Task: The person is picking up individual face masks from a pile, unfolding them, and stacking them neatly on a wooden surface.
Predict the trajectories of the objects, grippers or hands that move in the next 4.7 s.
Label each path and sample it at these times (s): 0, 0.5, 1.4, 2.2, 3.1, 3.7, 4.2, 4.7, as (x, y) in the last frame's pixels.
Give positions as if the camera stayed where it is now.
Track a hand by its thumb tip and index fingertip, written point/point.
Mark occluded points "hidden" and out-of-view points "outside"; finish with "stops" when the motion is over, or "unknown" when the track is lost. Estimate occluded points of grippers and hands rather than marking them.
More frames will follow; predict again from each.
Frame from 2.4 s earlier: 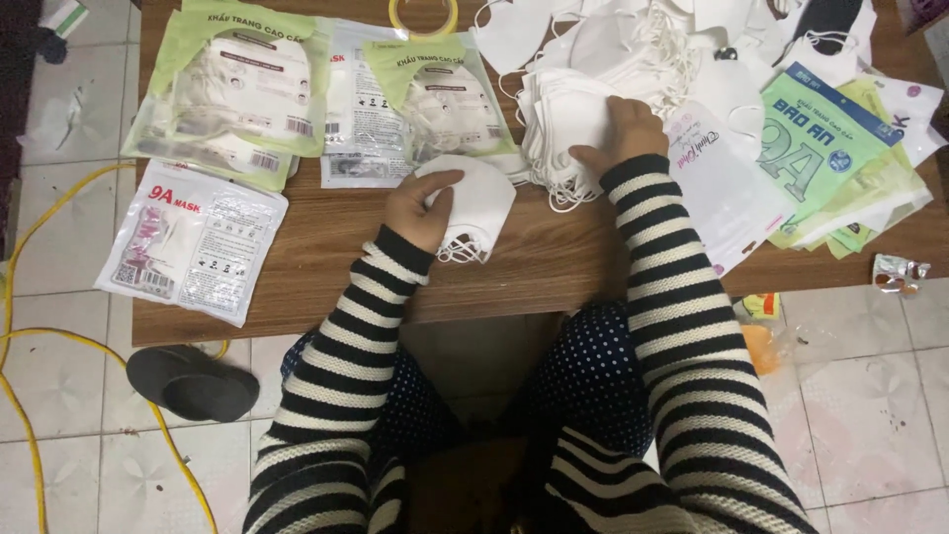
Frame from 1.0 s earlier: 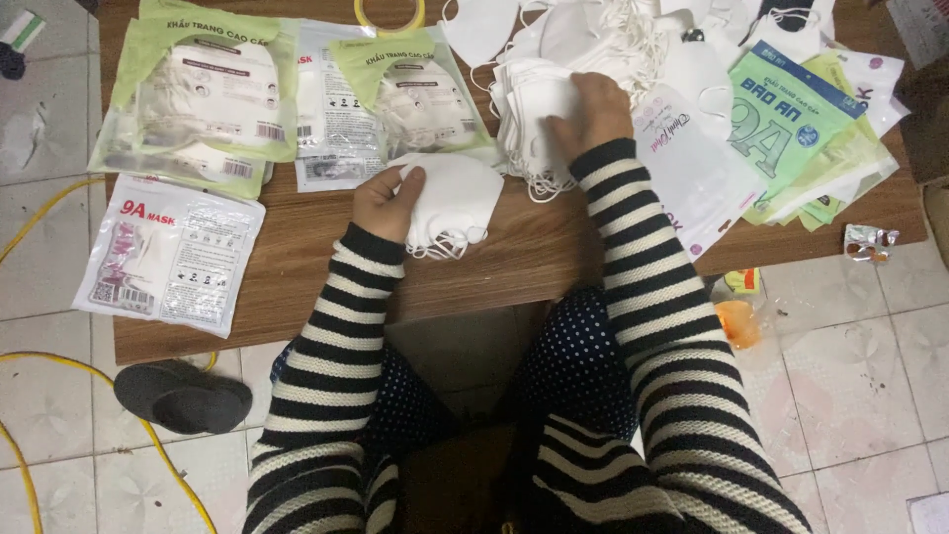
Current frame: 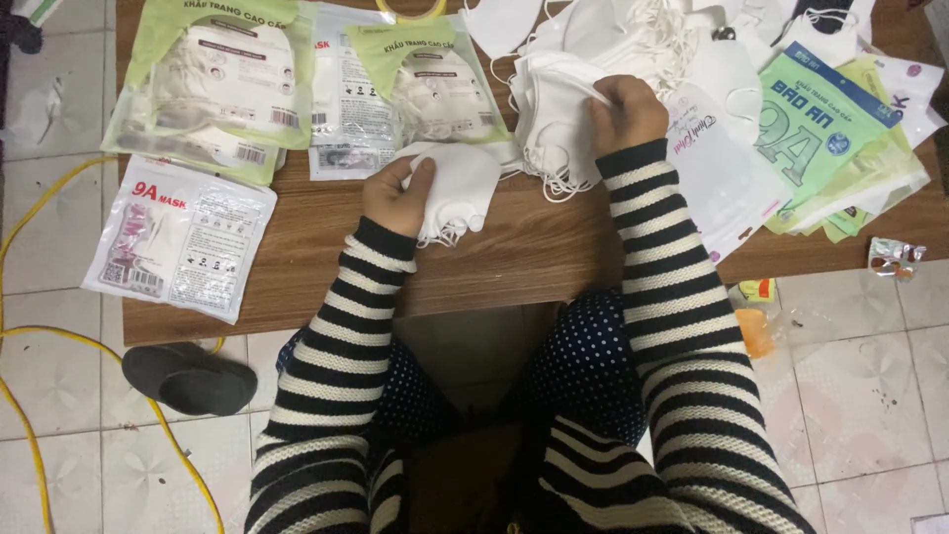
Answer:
white face mask: (565, 95) (565, 93) (561, 95) (489, 193) hidden hidden hidden hidden
white face mask: hidden hidden hidden (570, 98) (570, 98) (563, 103) (520, 153) (478, 197)
right hand: (597, 103)/(602, 90) (599, 94)/(597, 86) (582, 112)/(590, 93) (483, 184)/(489, 152) (562, 109)/(573, 86) (590, 110)/(595, 89) (543, 129)/(548, 116) (483, 172)/(492, 164)

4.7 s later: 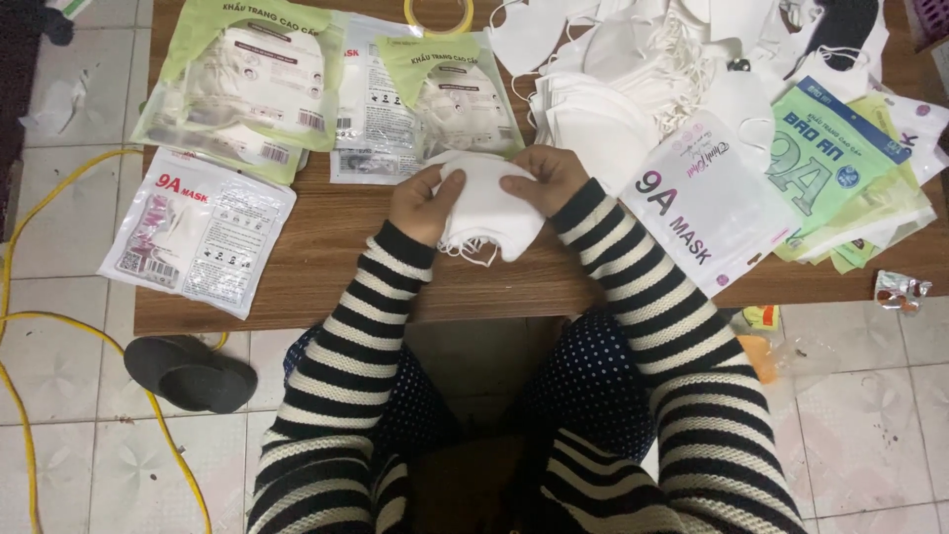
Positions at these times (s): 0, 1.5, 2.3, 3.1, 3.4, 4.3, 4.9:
stack of white face masks: (474, 200) (474, 192) (488, 217) (488, 210) (474, 198) (491, 211) (501, 220)
white face mask: (593, 122) (578, 138) (496, 223) hidden hidden hidden hidden
white face mask: hidden hidden (590, 126) (585, 130) (570, 139) (500, 211) hidden
left hand: (455, 171)/(462, 167) (440, 164)/(446, 161) (473, 182)/(474, 179) (461, 177)/(465, 175) (450, 169)/(450, 167) (467, 180)/(468, 177) (487, 190)/(485, 179)
right hand: (501, 181)/(509, 174) (601, 120)/(601, 116) (496, 196)/(503, 181) (602, 144)/(607, 132) (591, 120)/(601, 119) (511, 171)/(516, 158) (587, 164)/(610, 119)

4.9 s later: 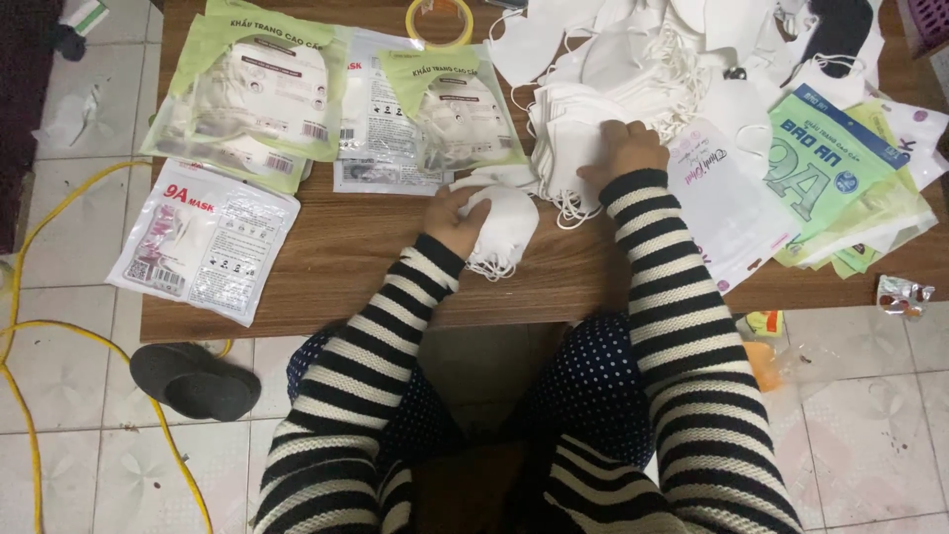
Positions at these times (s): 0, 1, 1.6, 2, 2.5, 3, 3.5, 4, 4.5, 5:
stack of white face masks: (501, 225) (495, 217) (494, 210) (500, 208) (498, 208) (498, 209) (489, 204) (484, 211) (501, 211) (501, 213)
white face mask: (584, 138) (501, 223) (497, 212) hidden hidden hidden hidden hidden hidden hidden
white face mask: hidden (592, 130) (592, 130) (592, 130) (592, 130) (582, 137) (578, 145) (525, 202) (508, 211) hidden
left hand: (487, 196)/(486, 185) (469, 178)/(470, 171) (466, 181)/(446, 135) (474, 192)/(478, 172) (470, 191)/(474, 171) (471, 186)/(474, 169) (471, 186)/(471, 172) (469, 174)/(469, 170) (469, 180)/(476, 185) (472, 188)/(475, 192)
right hand: (586, 171)/(608, 127) (498, 199)/(510, 189) (499, 202)/(505, 162) (538, 161)/(552, 130) (583, 163)/(603, 119) (581, 163)/(604, 110) (596, 128)/(602, 120) (534, 169)/(536, 160) (562, 147)/(565, 135) (589, 163)/(621, 104)

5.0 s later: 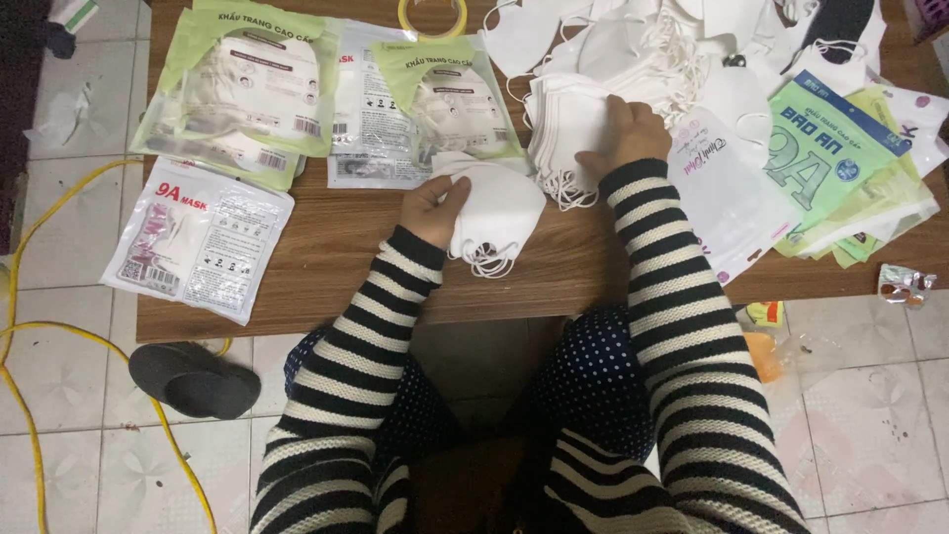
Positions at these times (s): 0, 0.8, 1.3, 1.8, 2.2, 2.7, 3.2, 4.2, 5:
stack of white face masks: (495, 209) (482, 209) (493, 214) (498, 214) (497, 211) (498, 207) (479, 185) (477, 194) (462, 189)
white face mask: (580, 126) (518, 198) (500, 217) hidden hidden hidden hidden hidden hidden
left hand: (465, 184)/(469, 188) (459, 174)/(467, 179) (465, 179)/(470, 182) (467, 178)/(473, 184) (475, 180)/(473, 180) (469, 168)/(469, 161) (425, 154)/(436, 147) (419, 165)/(428, 161) (396, 164)/(407, 157)
right hand: (584, 156)/(616, 96) (526, 170)/(534, 155) (502, 182)/(509, 173) (564, 140)/(573, 114) (586, 157)/(612, 102) (586, 155)/(613, 112) (585, 150)/(612, 107) (586, 143)/(610, 102) (601, 144)/(614, 107)

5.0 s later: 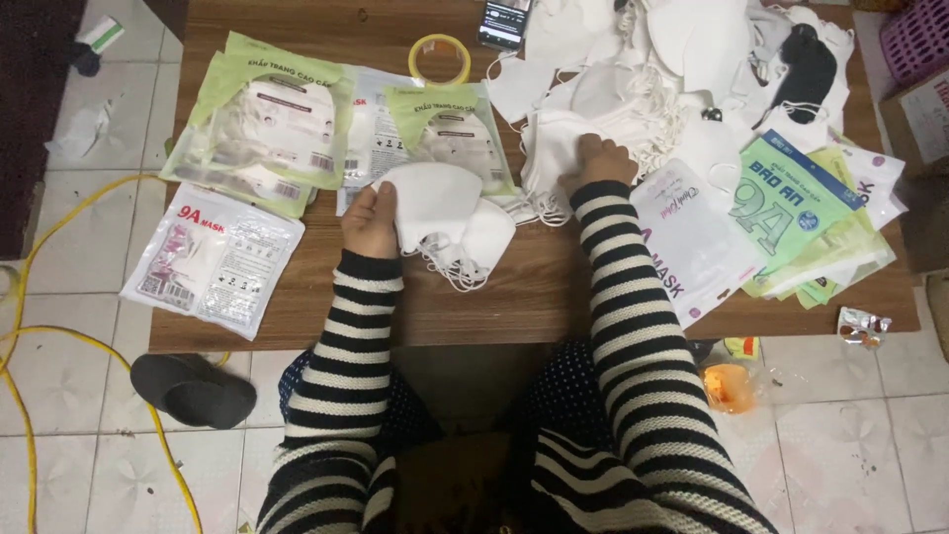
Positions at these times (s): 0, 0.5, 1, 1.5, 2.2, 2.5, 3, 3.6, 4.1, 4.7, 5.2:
stack of white face masks: (440, 212) (445, 214) (446, 221) (463, 229) (457, 224) (460, 224) (415, 189) (381, 184) (387, 188) (416, 203) (430, 206)
white face mask: (560, 148) (552, 151) (479, 218) (467, 227) hidden hidden hidden hidden hidden hidden hidden
small bunch of white face masks: hidden hidden hidden hidden hidden hidden (467, 233) (456, 239) (463, 262) (544, 206) (540, 212)
left hand: (381, 187)/(391, 181) (395, 185)/(405, 183) (414, 190)/(421, 190) (428, 200)/(436, 211) (427, 192)/(436, 196) (421, 192)/(428, 190) (359, 174)/(364, 165) (329, 170)/(336, 162) (330, 173)/(335, 162) (364, 179)/(368, 169) (381, 181)/(386, 174)
right hand: (571, 178)/(584, 146) (553, 161)/(574, 140) (481, 202)/(485, 177) (469, 208)/(474, 193) (479, 186)/(470, 173) (479, 191)/(478, 184) (481, 179)/(481, 174) (458, 240)/(465, 195) (465, 258)/(465, 229) (571, 173)/(597, 137) (583, 165)/(596, 135)

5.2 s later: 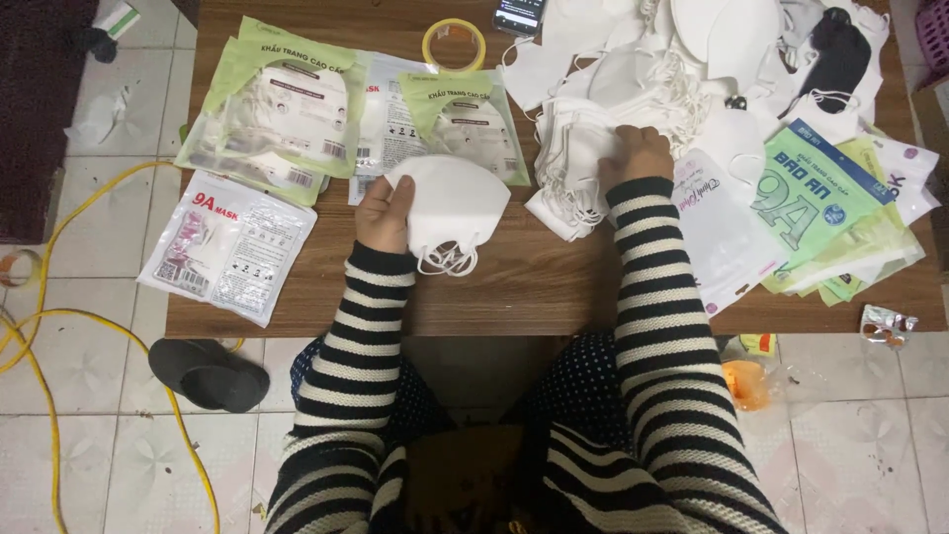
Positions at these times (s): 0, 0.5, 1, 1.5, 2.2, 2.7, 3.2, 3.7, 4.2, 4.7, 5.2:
stack of white face masks: (451, 205) (452, 207) (455, 208) (457, 211) (454, 208) (473, 221) (477, 229) (467, 213) (419, 179) (454, 201) (477, 224)
white face mask: (590, 153) (571, 154) (585, 157) (585, 157) (564, 163) (485, 226) (480, 231) hidden hidden hidden hidden
white face mask: hidden hidden hidden hidden hidden (599, 155) (599, 155) (591, 157) (584, 159) (559, 176) (493, 243)
left hand: (402, 178)/(406, 170) (411, 184)/(417, 176) (411, 186)/(415, 177) (414, 186)/(419, 176) (418, 181)/(420, 172) (445, 194)/(448, 183) (457, 200)/(452, 176) (441, 200)/(447, 186) (387, 176)/(385, 157) (436, 184)/(436, 174) (477, 205)/(474, 197)
right hand: (606, 163)/(621, 133) (588, 145)/(600, 131) (608, 157)/(619, 133) (604, 160)/(617, 140) (583, 142)/(594, 136) (493, 199)/(503, 189) (477, 223)/(487, 183) (558, 157)/(564, 144) (592, 173)/(618, 141) (568, 168)/(581, 152) (488, 231)/(493, 216)

